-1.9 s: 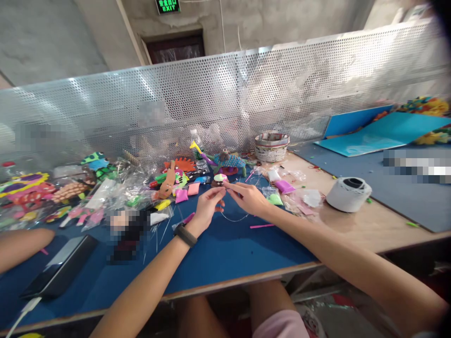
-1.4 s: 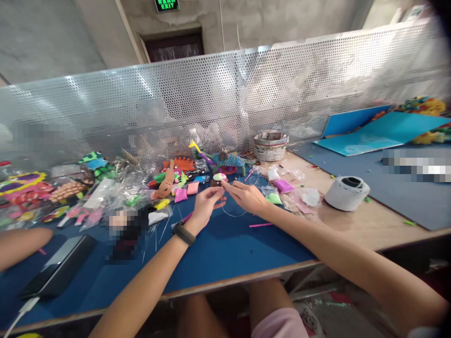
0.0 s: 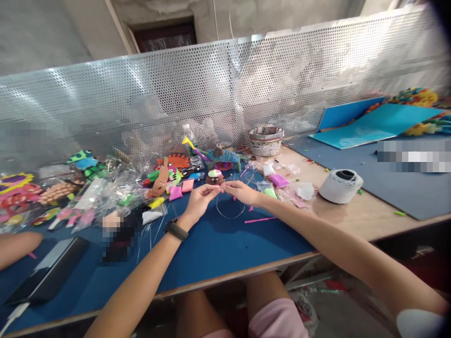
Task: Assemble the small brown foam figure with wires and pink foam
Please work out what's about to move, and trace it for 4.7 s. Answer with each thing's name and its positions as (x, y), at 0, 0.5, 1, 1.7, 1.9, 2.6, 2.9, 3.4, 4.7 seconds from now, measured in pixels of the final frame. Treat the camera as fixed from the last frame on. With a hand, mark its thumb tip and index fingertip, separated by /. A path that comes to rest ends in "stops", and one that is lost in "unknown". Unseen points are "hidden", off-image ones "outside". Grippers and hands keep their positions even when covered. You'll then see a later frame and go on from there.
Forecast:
right hand: (221, 186)/(223, 195) (224, 191)/(217, 186) (222, 185)/(224, 193) (223, 187)/(215, 181) (222, 187)/(216, 184) (220, 190)/(218, 194) (221, 192)/(216, 190) (218, 184)/(222, 192) (220, 188)/(221, 194)

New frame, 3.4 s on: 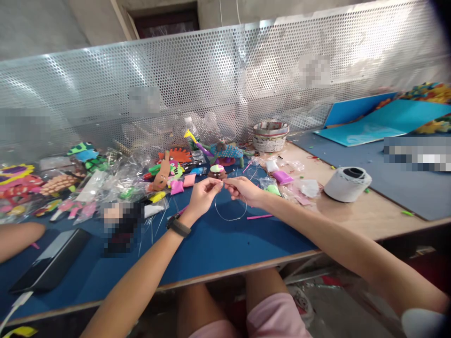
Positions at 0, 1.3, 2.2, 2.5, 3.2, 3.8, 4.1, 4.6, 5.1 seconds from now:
right hand: (221, 179)/(225, 187) (223, 184)/(224, 190) (223, 184)/(221, 185) (223, 178)/(224, 187) (225, 181)/(221, 179) (224, 183)/(219, 186) (223, 183)/(223, 190) (223, 187)/(219, 185) (224, 186)/(220, 187)

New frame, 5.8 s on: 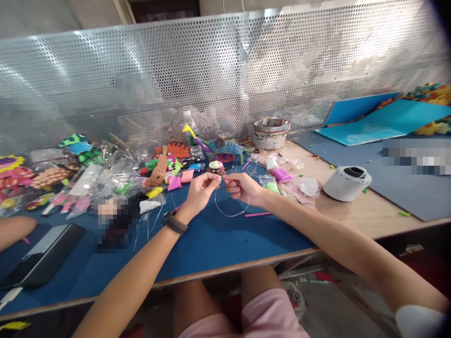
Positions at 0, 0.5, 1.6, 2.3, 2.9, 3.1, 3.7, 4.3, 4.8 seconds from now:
thin silver wire loop: (232, 199) (223, 193) (226, 196) stops
left hand: (222, 179)/(221, 181) (213, 175)/(212, 175) (219, 178)/(217, 180) (221, 180)/(220, 181) (219, 180)/(217, 181) (219, 179)/(217, 181) (220, 180)/(220, 182) (220, 181)/(219, 182) (218, 182)/(219, 187)
right hand: (224, 178)/(230, 183) (222, 179)/(217, 176) (222, 178)/(217, 183) (224, 182)/(222, 188) (223, 184)/(222, 185) (223, 184)/(222, 184) (223, 179)/(223, 187) (223, 179)/(222, 185) (222, 183)/(219, 188)

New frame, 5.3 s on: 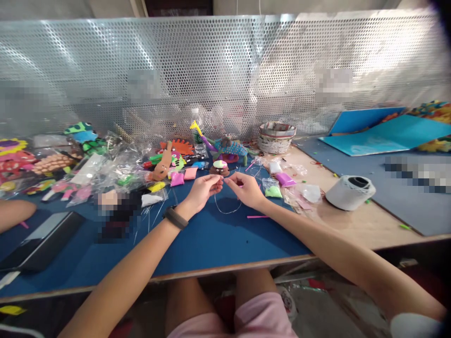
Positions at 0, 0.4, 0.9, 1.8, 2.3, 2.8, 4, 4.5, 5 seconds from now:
thin silver wire loop: (228, 197) (230, 195) (229, 197) (246, 203) (242, 195) (241, 192) (236, 184) stops
left hand: (221, 177)/(223, 179) (221, 176)/(222, 178) (223, 176)/(222, 181) (231, 197)/(232, 197) (231, 196)/(233, 191) (234, 194)/(234, 188) (223, 189)/(223, 192) stops
right hand: (227, 180)/(229, 185) (230, 181)/(222, 175) (228, 182)/(221, 177) (234, 188)/(237, 187) (233, 184)/(229, 184) (233, 182)/(231, 183) (232, 190)/(235, 191) (233, 190)/(236, 192) (230, 190)/(227, 189)

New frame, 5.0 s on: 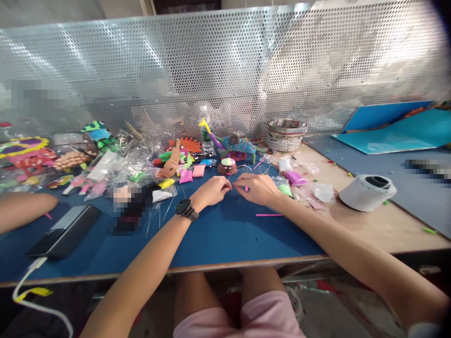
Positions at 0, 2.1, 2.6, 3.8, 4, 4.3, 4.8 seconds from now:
thin silver wire loop: (242, 183) (242, 187) (244, 199) (240, 197) (238, 197) (237, 192) (243, 199)
right hand: (239, 187)/(235, 187) (249, 197)/(246, 204) (240, 192)/(231, 191) (239, 187)/(234, 186) (237, 187)/(233, 186) (230, 188)/(235, 186) unknown

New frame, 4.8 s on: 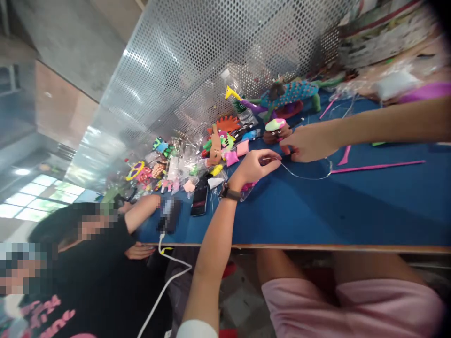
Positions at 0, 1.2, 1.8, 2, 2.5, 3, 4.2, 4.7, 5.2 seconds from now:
thin silver wire loop: (307, 167) (307, 161) (301, 162) (300, 163) (282, 171) (276, 171) (276, 172) (292, 169) (279, 175)
left hand: (279, 163)/(280, 162) (279, 146)/(277, 143) (283, 146)/(279, 140) (282, 145)/(279, 141) (282, 147)/(282, 144) (282, 149)/(286, 149) (280, 148)/(278, 151) stops

